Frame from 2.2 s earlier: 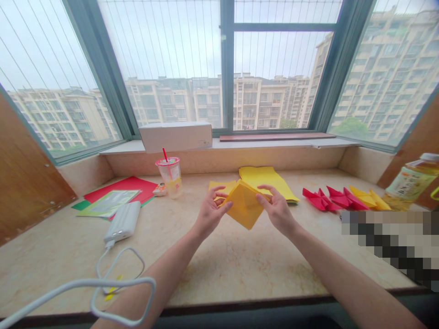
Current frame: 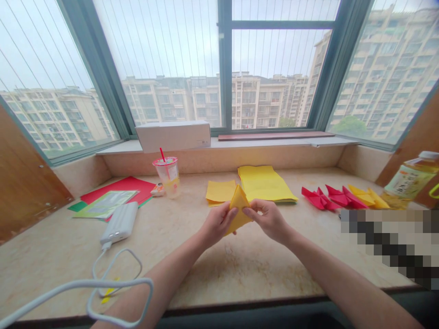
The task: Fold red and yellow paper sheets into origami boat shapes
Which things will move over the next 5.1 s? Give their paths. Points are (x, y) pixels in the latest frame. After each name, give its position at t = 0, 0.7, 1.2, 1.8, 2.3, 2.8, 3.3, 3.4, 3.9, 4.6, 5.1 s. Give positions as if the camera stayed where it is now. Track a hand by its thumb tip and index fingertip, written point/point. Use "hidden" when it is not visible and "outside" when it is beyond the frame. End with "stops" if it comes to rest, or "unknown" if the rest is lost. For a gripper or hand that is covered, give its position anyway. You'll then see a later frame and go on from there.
golden-yellow origami paper: (239, 208) (236, 206) (241, 209) (240, 207) (241, 215) (234, 212) (242, 217) (242, 218) (246, 209) (242, 200) (243, 212)
left hand: (239, 210)/(239, 216) (238, 209)/(231, 211) (238, 212)/(245, 209) (238, 211)/(237, 203) (240, 210)/(237, 198) (234, 201)/(236, 194) (248, 224)/(246, 222) (247, 223)/(245, 219) (235, 206)/(234, 205) (230, 202)/(234, 201) (231, 205)/(238, 201)
right hand: (244, 210)/(245, 216) (241, 213)/(243, 213) (247, 207)/(235, 207) (248, 205)/(244, 206) (243, 208)/(247, 202) (238, 230)/(233, 205) (243, 213)/(249, 220) (243, 213)/(250, 221) (262, 194)/(256, 201) (255, 202)/(252, 188) (254, 210)/(250, 198)

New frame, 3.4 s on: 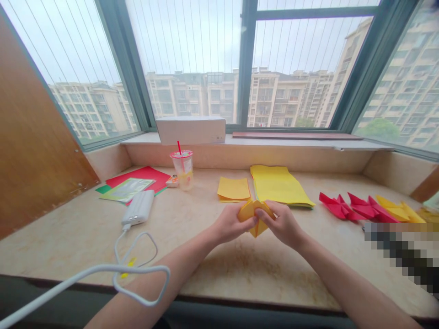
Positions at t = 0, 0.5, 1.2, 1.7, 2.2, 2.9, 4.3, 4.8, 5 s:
golden-yellow origami paper: (255, 216) (260, 208) (257, 197) (257, 209) (253, 218) (260, 210) (263, 208) (262, 200) (262, 199)
left hand: (261, 221)/(258, 217) (250, 203)/(247, 202) (245, 199)/(248, 198) (245, 201)/(252, 198) (253, 210)/(247, 224) (261, 214)/(260, 223) (253, 218)/(249, 223) (255, 212)/(252, 223) (254, 210)/(251, 223)
right hand: (257, 211)/(263, 220) (279, 194)/(271, 200) (271, 202)/(268, 186) (269, 209)/(265, 197) (258, 212)/(260, 199) (268, 201)/(263, 210) (289, 194)/(272, 196) (269, 196)/(260, 206) (264, 204)/(256, 214)

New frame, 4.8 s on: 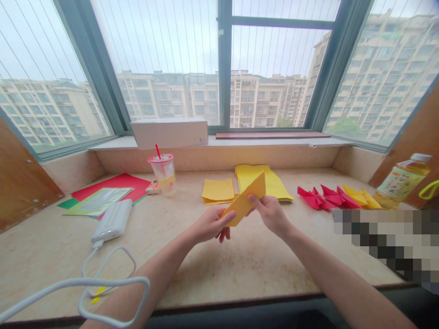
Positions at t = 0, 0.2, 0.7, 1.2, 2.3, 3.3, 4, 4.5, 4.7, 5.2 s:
golden-yellow origami paper: (244, 201) (244, 199) (247, 200) (253, 194) (239, 190) (227, 216) (237, 214) (240, 218) (241, 219) (235, 210)
left hand: (237, 213)/(236, 225) (237, 211)/(235, 224) (239, 214)/(237, 226) (237, 210)/(235, 223) (227, 200)/(222, 191) (227, 198)/(230, 197) (237, 209)/(239, 197) (241, 215)/(244, 200) (243, 217)/(245, 202) (235, 204)/(235, 195)
right hand: (250, 196)/(243, 207) (245, 205)/(239, 215) (240, 210)/(245, 225) (243, 207)/(248, 225) (259, 187)/(255, 190) (236, 215)/(232, 219) (243, 209)/(248, 219) (242, 213)/(246, 222) (242, 215)/(242, 222) (245, 205)/(254, 218)

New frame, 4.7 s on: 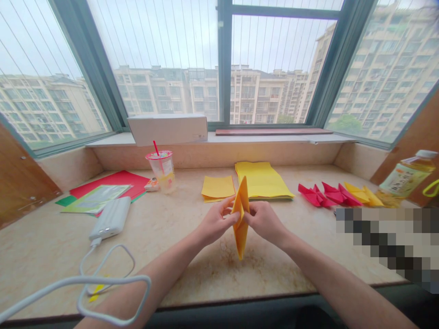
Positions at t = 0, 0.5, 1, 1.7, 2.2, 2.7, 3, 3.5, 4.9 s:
golden-yellow origami paper: (241, 217) (235, 207) (239, 213) (225, 191) (248, 172) (319, 167) stops
left hand: (243, 215)/(245, 199) (235, 202)/(235, 192) (239, 207)/(235, 191) (220, 191)/(216, 185) (226, 197)/(224, 187) (234, 211)/(237, 214) (235, 213)/(238, 218) (234, 212)/(238, 217) (227, 205)/(228, 212)
right hand: (242, 213)/(242, 219) (245, 202)/(255, 216) (238, 209)/(245, 218) (234, 221)/(231, 215) (263, 186)/(258, 185) (332, 169)/(328, 170) (328, 172)/(327, 173) (326, 173)/(323, 172) (248, 189)/(247, 193)

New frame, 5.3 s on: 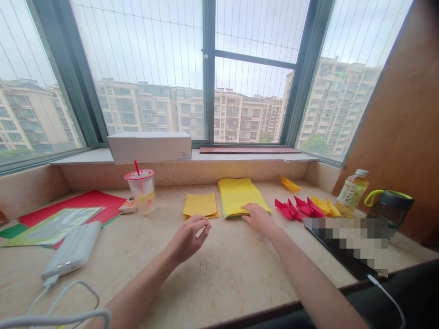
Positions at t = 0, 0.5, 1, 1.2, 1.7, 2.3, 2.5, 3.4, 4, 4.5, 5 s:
bright yellow paper sheet: (241, 196) (241, 196) (239, 197) (235, 193) (204, 220) (208, 209) (213, 212) (226, 195) (226, 200) (220, 204) (219, 212)
left hand: (209, 227)/(211, 233) (209, 228)/(211, 234) (211, 228)/(212, 234) (208, 218)/(212, 221) (188, 206)/(201, 201) (188, 210)/(185, 194) (190, 213)/(189, 196) (189, 207)/(201, 203) (210, 232)/(207, 200) (202, 212)/(197, 204) (204, 215)/(207, 209)
right hand: (244, 216)/(242, 208) (244, 212)/(240, 213) (243, 207)/(241, 210) (244, 201)/(241, 202) (218, 251)/(211, 255) (247, 208)/(236, 198) (244, 212)/(236, 198) (246, 200)/(244, 197) (244, 200)/(244, 198) (239, 202)/(244, 189) (236, 206)/(237, 197)

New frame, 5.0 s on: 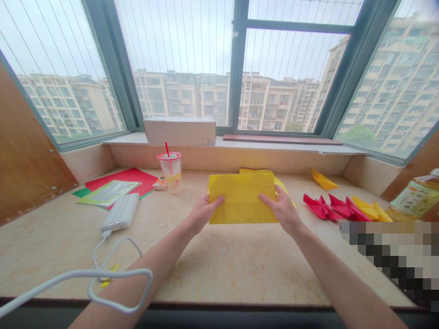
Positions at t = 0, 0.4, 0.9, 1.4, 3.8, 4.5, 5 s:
bright yellow paper sheet: (242, 198) (238, 195) (233, 203) (244, 195) (230, 191) (237, 191) (242, 196)
left hand: (227, 198)/(229, 193) (225, 195)/(227, 190) (232, 204)/(235, 201) (231, 200)/(233, 199) (221, 191)/(229, 191) (235, 202)/(236, 198) (225, 202)/(223, 181)
right hand: (261, 194)/(262, 185) (258, 195)/(270, 179) (245, 215)/(237, 204) (254, 201)/(247, 193) (246, 209)/(247, 187) (248, 202)/(246, 203) (257, 196)/(255, 188)

